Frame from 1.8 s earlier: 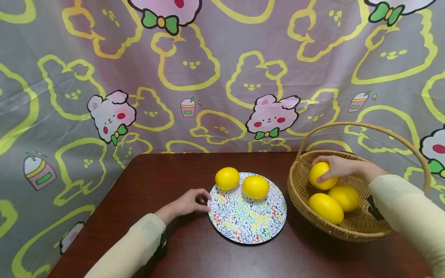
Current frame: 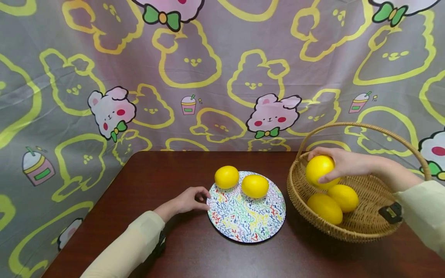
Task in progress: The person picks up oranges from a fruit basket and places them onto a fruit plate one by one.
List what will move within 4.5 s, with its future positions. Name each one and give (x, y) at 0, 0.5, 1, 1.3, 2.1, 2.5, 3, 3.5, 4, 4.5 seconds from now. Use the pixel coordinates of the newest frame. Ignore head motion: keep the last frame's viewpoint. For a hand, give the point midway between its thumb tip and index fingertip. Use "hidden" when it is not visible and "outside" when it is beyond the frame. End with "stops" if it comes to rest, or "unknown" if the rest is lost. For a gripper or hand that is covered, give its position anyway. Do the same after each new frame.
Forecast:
yellow orange: (322, 171) (307, 172) (281, 174) (269, 175) (245, 189) (241, 189) (231, 196) (226, 201) stops
right hand: (314, 171) (299, 173) (275, 175) (262, 177) (239, 191) (235, 191) (224, 198) (219, 204) (218, 205) (218, 202)

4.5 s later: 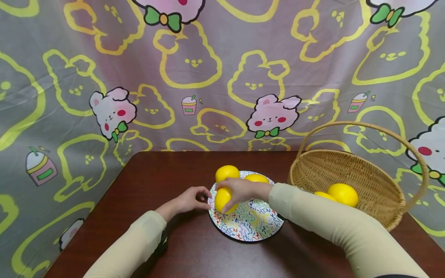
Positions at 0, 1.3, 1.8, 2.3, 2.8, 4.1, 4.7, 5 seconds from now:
right hand: (219, 201) (223, 190) (234, 180) (250, 181) (269, 175) (319, 166) (324, 172) (323, 177)

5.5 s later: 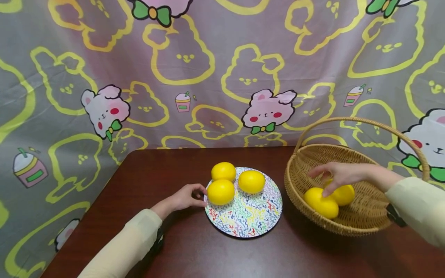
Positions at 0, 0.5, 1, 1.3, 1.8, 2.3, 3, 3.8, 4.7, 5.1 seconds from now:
yellow orange: (321, 203) (322, 204) (323, 205) (318, 198) (317, 196) (310, 184) (308, 165) (295, 160) (267, 185) (261, 194)
right hand: (316, 186) (315, 198) (315, 204) (311, 196) (309, 195) (304, 183) (302, 164) (290, 159) (262, 185) (256, 196)

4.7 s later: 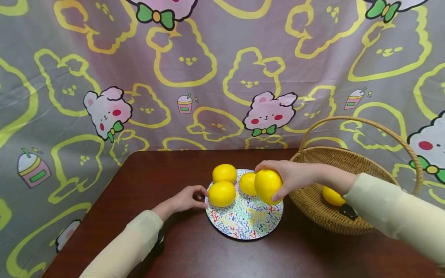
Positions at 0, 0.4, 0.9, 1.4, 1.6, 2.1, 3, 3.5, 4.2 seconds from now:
yellow orange: (269, 187) (263, 196) (263, 201) (263, 204) (263, 204) (266, 208) (261, 205) (255, 216) (255, 216)
right hand: (263, 187) (258, 198) (259, 204) (260, 206) (261, 206) (261, 211) (257, 204) stops

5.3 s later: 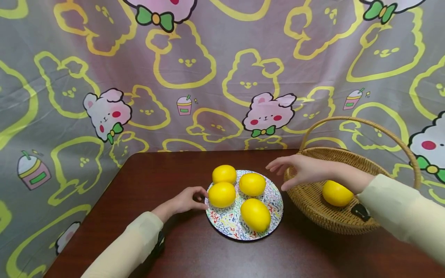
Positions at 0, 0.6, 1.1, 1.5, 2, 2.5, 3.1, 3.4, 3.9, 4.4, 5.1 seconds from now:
yellow orange: (338, 193) (338, 193) (338, 193) (338, 193) (338, 193) (338, 193) (343, 193) (345, 194) (339, 196) (329, 196) (316, 179)
right hand: (274, 180) (290, 171) (302, 166) (312, 165) (320, 166) (325, 177) (332, 188) (335, 190) (332, 193) (326, 195) (316, 181)

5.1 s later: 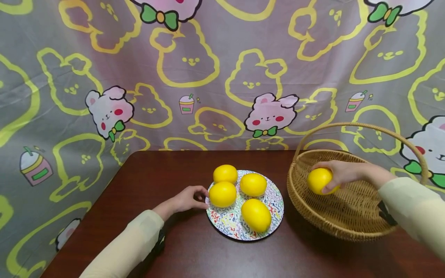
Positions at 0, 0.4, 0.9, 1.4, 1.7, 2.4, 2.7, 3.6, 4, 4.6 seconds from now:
yellow orange: (323, 181) (324, 175) (325, 170) (325, 169) (326, 169) (302, 174) (287, 179) (245, 213) (236, 224) (235, 226)
right hand: (318, 182) (319, 174) (319, 170) (319, 168) (319, 168) (295, 173) (280, 178) (239, 212) (230, 223) (229, 226)

